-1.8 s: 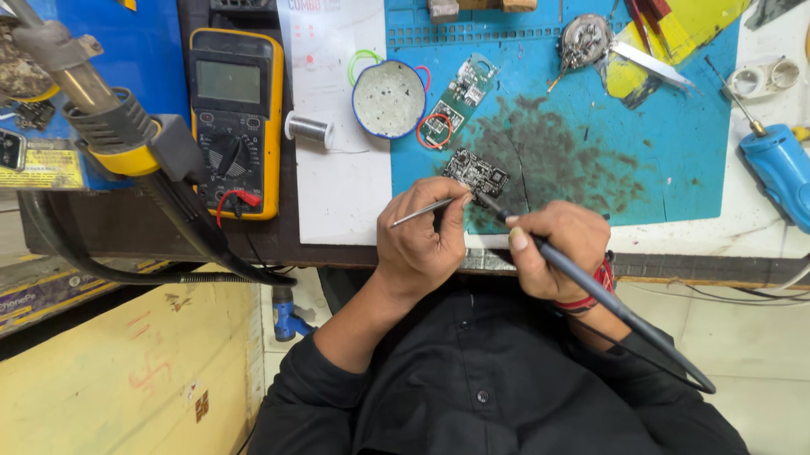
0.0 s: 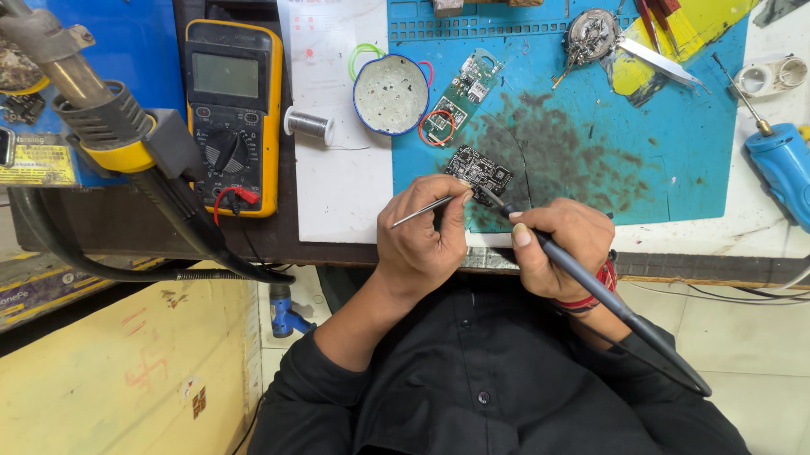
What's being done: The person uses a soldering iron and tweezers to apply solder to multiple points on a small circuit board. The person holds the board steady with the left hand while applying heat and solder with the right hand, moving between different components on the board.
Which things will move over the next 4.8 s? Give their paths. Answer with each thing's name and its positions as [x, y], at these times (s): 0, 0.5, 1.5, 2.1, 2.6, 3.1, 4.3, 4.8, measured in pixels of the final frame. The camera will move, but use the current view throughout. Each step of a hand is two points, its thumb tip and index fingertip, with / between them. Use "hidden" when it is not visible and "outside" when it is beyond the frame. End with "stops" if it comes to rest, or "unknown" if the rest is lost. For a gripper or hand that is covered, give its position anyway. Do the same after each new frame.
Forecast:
gray soldering iron: [561, 257] [559, 257] [555, 257] [554, 258] [555, 258] [553, 255] [530, 209] [524, 211]
right hand: [517, 221]/[523, 218] [515, 223]/[521, 220] [513, 223]/[517, 219] [514, 224]/[517, 218] [513, 222]/[518, 217] [511, 222]/[517, 216] [493, 192]/[514, 158] [504, 184]/[514, 154]

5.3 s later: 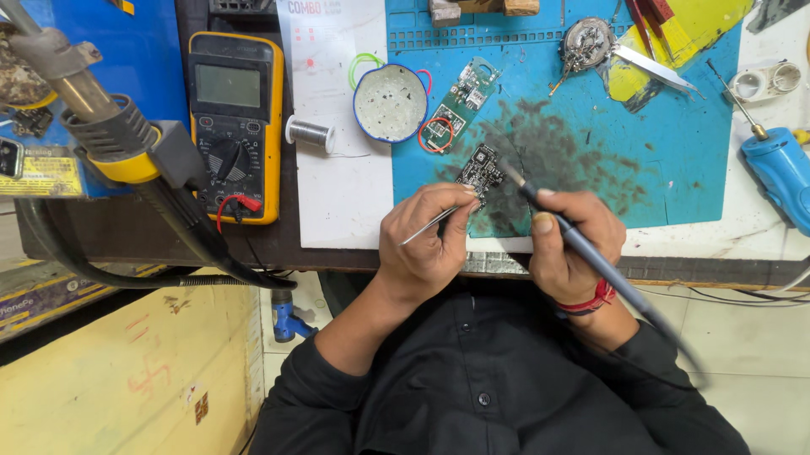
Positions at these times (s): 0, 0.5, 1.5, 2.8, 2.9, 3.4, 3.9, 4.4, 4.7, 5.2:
gray soldering iron: [576, 240] [574, 247] [568, 249] stops
right hand: [541, 213]/[550, 199] [532, 214]/[538, 214] [524, 213]/[530, 214] stops

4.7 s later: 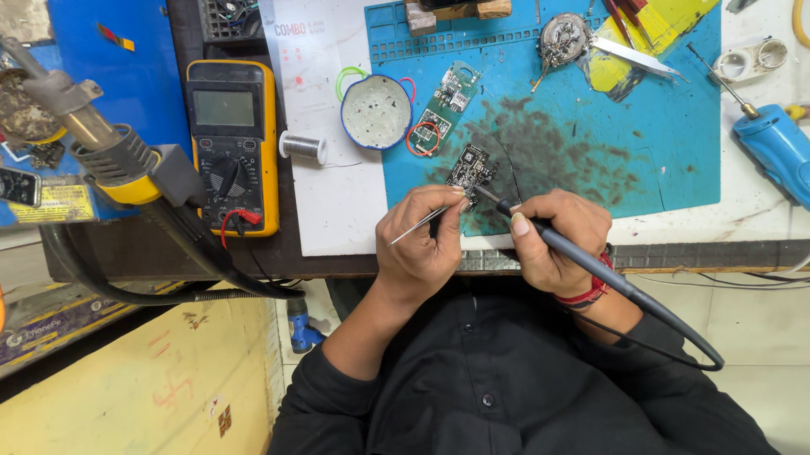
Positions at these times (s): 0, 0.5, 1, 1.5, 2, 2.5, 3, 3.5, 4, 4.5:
gray soldering iron: [562, 244] [564, 244] [562, 243] [565, 239] [567, 240] [567, 240] [522, 211] [509, 222] [545, 221] [570, 249]
right hand: [518, 211]/[525, 213] [518, 210]/[525, 213] [519, 207]/[524, 210] [522, 205]/[525, 208] [524, 205]/[529, 208] [524, 205]/[529, 208] [513, 195]/[505, 171] [494, 212]/[490, 177] [514, 207]/[547, 180] [516, 217]/[523, 213]

